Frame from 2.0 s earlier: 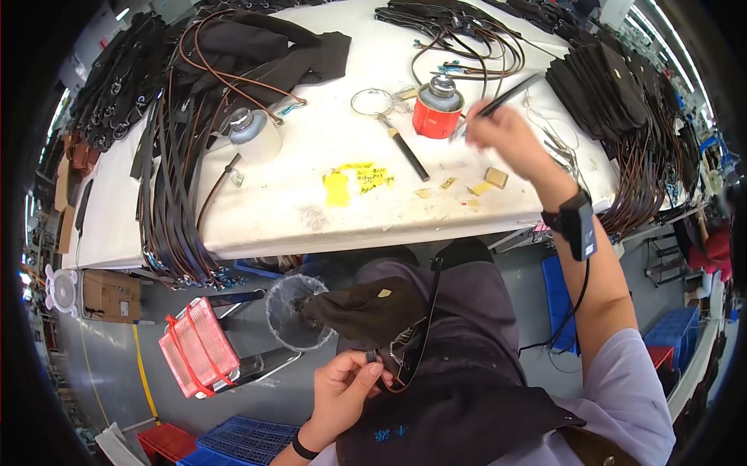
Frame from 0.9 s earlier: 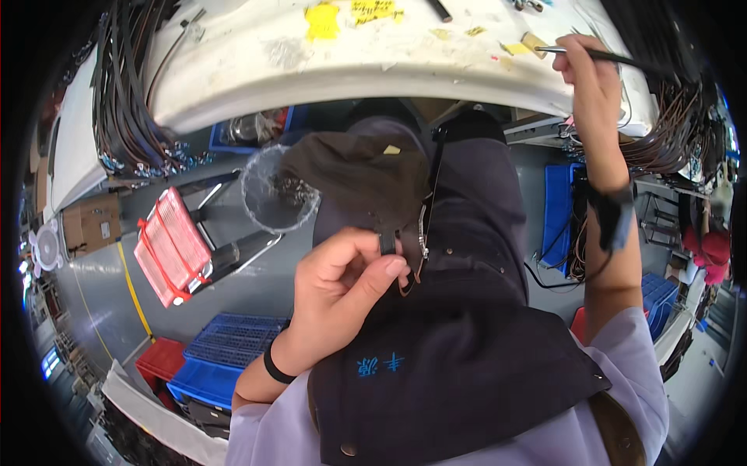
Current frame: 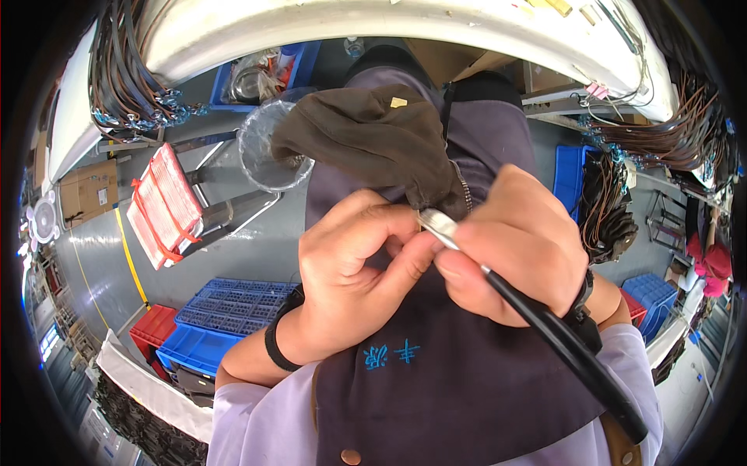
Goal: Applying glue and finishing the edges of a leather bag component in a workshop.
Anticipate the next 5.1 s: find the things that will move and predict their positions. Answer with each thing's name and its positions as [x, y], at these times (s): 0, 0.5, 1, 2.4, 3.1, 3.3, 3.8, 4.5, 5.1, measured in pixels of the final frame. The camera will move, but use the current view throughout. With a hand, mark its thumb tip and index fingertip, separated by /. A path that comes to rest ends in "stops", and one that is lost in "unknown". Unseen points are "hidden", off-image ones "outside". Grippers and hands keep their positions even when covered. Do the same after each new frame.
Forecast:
black-handled flat brush: [539, 318] [546, 290] [551, 276] [559, 221] [571, 230] [564, 233] [499, 190] [529, 178] [507, 173]
dark brown zippered pouch with strap: [373, 140] [374, 135] [374, 136] [375, 140] [375, 137] [386, 133] [368, 125] [407, 160] [474, 205]
left hand: [434, 236]/[417, 230] [432, 238]/[417, 230] [429, 234]/[416, 228] [439, 244]/[434, 229] [429, 241]/[428, 226] [429, 243]/[432, 223] [415, 235]/[416, 221] [407, 231]/[406, 208] [434, 276]/[454, 268]
right hand: [441, 247]/[462, 225] [444, 226]/[455, 228] [434, 219]/[445, 208] [466, 227]/[473, 205] [454, 197]/[463, 208] [444, 208]/[449, 208] [461, 171]/[442, 147] [456, 166]/[448, 149] [426, 190]/[440, 110]

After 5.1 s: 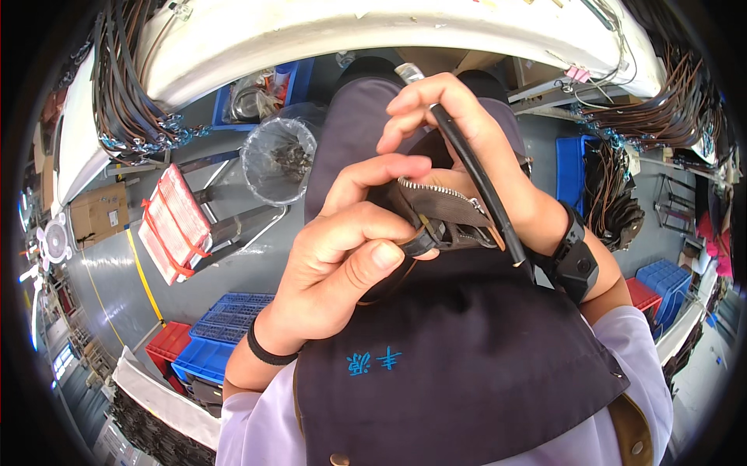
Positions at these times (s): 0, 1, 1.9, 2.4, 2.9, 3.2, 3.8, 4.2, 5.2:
black-handled flat brush: [470, 161] [531, 275] [495, 217] [456, 276] [573, 182] [567, 173] [526, 137] [491, 142] [562, 237]
dark brown zippered pouch with strap: [434, 192] [412, 128] [401, 139] [434, 151] [424, 165] [426, 167] [432, 180] [415, 191] [426, 169]
left hand: [392, 257]/[421, 253] [388, 228]/[394, 215] [394, 222]/[400, 200] [396, 209]/[405, 236] [421, 256]/[424, 239] [420, 257]/[418, 242] [418, 246]/[385, 202] [419, 219]/[419, 227] [408, 223]/[416, 231]
right hand: [394, 185]/[399, 110] [441, 232]/[447, 214] [435, 239]/[444, 224] [416, 288]/[417, 293] [530, 170]/[546, 139] [521, 153]/[531, 129] [441, 128]/[442, 101] [388, 123]/[373, 105] [460, 228]/[461, 214]

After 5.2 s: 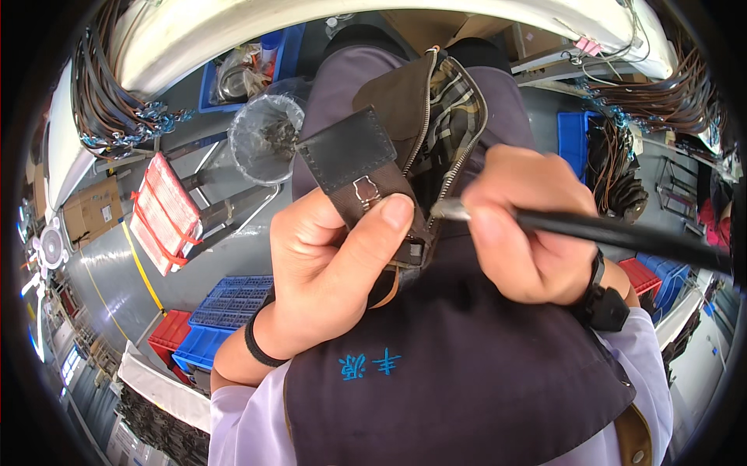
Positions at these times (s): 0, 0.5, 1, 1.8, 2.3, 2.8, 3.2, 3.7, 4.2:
black-handled flat brush: [589, 230] [583, 223] [579, 252] [588, 161] [577, 152] [591, 200] [575, 159] [570, 162] [519, 184]
dark brown zippered pouch with strap: [420, 140] [420, 142] [426, 146] [424, 143] [416, 135] [415, 137] [402, 135] [404, 136] [411, 150]
left hand: [399, 207]/[410, 216] [399, 213]/[407, 221] [406, 217]/[413, 223] [402, 211]/[416, 218] [394, 200]/[415, 203] [396, 206]/[416, 208] [394, 212]/[418, 209] [404, 212]/[424, 211] [387, 203]/[402, 171]
right hand: [464, 213]/[466, 196] [476, 216]/[472, 198] [457, 241]/[457, 234] [485, 201]/[471, 206] [442, 188]/[436, 188] [430, 229]/[452, 206] [426, 198]/[436, 199] [426, 205]/[438, 198] [443, 161]/[424, 96]

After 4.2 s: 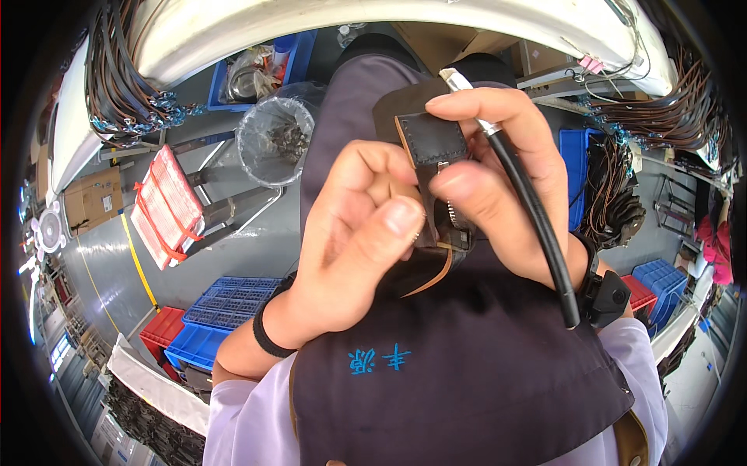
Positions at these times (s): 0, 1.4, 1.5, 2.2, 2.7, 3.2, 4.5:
black-handled flat brush: [525, 186] [549, 259] [537, 270] [484, 306] [567, 221] [555, 258] [522, 181]
dark brown zippered pouch with strap: [430, 151] [419, 157] [414, 155] [395, 142] [418, 154] [413, 143] [407, 135]
left hand: [409, 197]/[418, 172] [397, 215]/[391, 201] [388, 214]/[384, 206] [380, 219]/[373, 187] [411, 236]/[370, 188] [411, 239]/[374, 196] [434, 301]/[383, 171]
right hand: [458, 163]/[443, 104] [504, 292]/[511, 314] [498, 296]/[499, 325] [431, 301]/[443, 318] [536, 232]/[507, 188] [415, 229]/[426, 218] [416, 203]/[412, 160]

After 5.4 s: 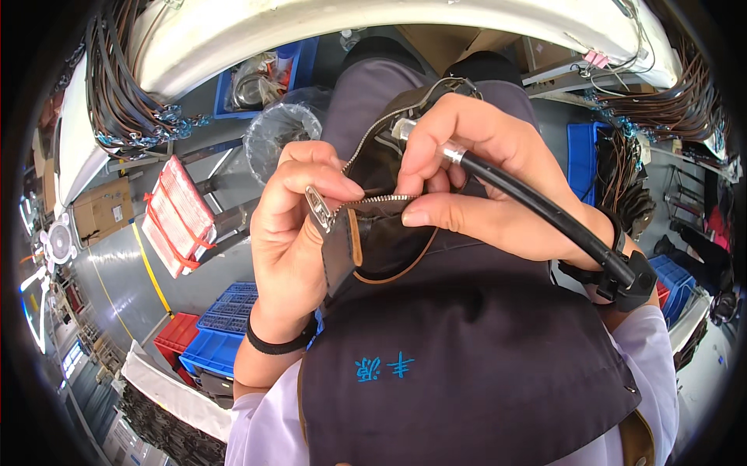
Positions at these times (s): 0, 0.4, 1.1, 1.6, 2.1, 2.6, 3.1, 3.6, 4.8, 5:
black-handled flat brush: [519, 193] [495, 220] [496, 228] [457, 227] [599, 229] [516, 294] [563, 135] [645, 84] [577, 178] [580, 174]
dark brown zippered pouch with strap: [391, 169] [390, 153] [381, 161] [368, 98] [371, 118] [369, 114] [353, 98] [302, 85] [402, 198] [405, 179]
left hand: [342, 207]/[349, 184] [394, 262]/[349, 208] [354, 240]/[359, 250] [368, 201]/[303, 145] [340, 193]/[309, 183] [319, 216]/[277, 188] [320, 169]/[287, 143] [252, 8]/[268, 13] [376, 135]/[393, 150] [399, 168]/[395, 144]
right hand: [410, 219]/[418, 173] [416, 209]/[428, 178] [409, 213]/[430, 201] [365, 177]/[384, 173] [482, 211]/[520, 154] [423, 245]/[409, 301] [405, 117]/[439, 59] [372, 16]/outside [446, 185]/[483, 108] [450, 176]/[489, 104]

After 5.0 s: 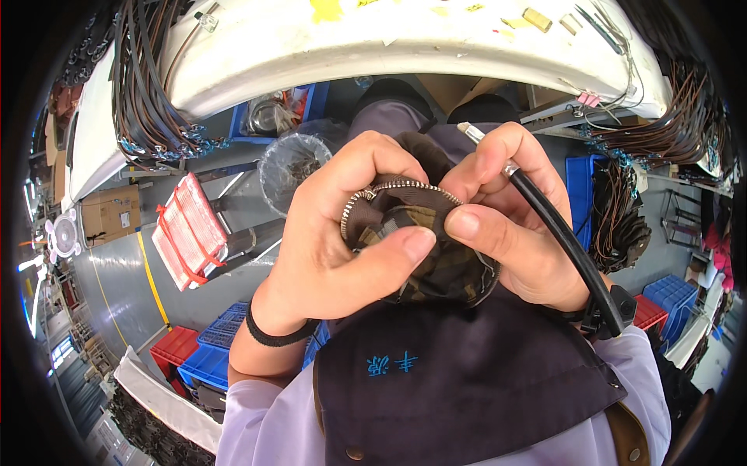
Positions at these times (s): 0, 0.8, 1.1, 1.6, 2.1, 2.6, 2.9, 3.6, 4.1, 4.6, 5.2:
black-handled flat brush: [549, 217] [539, 247] [536, 237] [530, 231] [534, 248] [533, 246] [531, 245] [528, 220] [591, 264] [590, 243] [587, 178]
dark brown zippered pouch with strap: [423, 221] [418, 222] [421, 225] [413, 216] [414, 226] [415, 231] [423, 227] [428, 212] [460, 219] stops
left hand: [420, 214]/[416, 195] [410, 270]/[414, 240] [412, 250]/[418, 239] [389, 232]/[393, 220] [387, 254]/[386, 247] [406, 280]/[403, 255] [403, 275]/[408, 262] [415, 266]/[420, 245] [443, 271]/[446, 248] [470, 267]/[452, 241] [461, 270]/[447, 245]
right hand: [454, 220]/[484, 166] [448, 271]/[484, 208] [446, 265]/[481, 200] [440, 264]/[472, 195] [445, 280]/[478, 218] [447, 278]/[482, 215] [445, 279]/[481, 218] [451, 262]/[485, 196] [519, 288]/[533, 244] [502, 241]/[499, 240] [544, 203]/[536, 200]

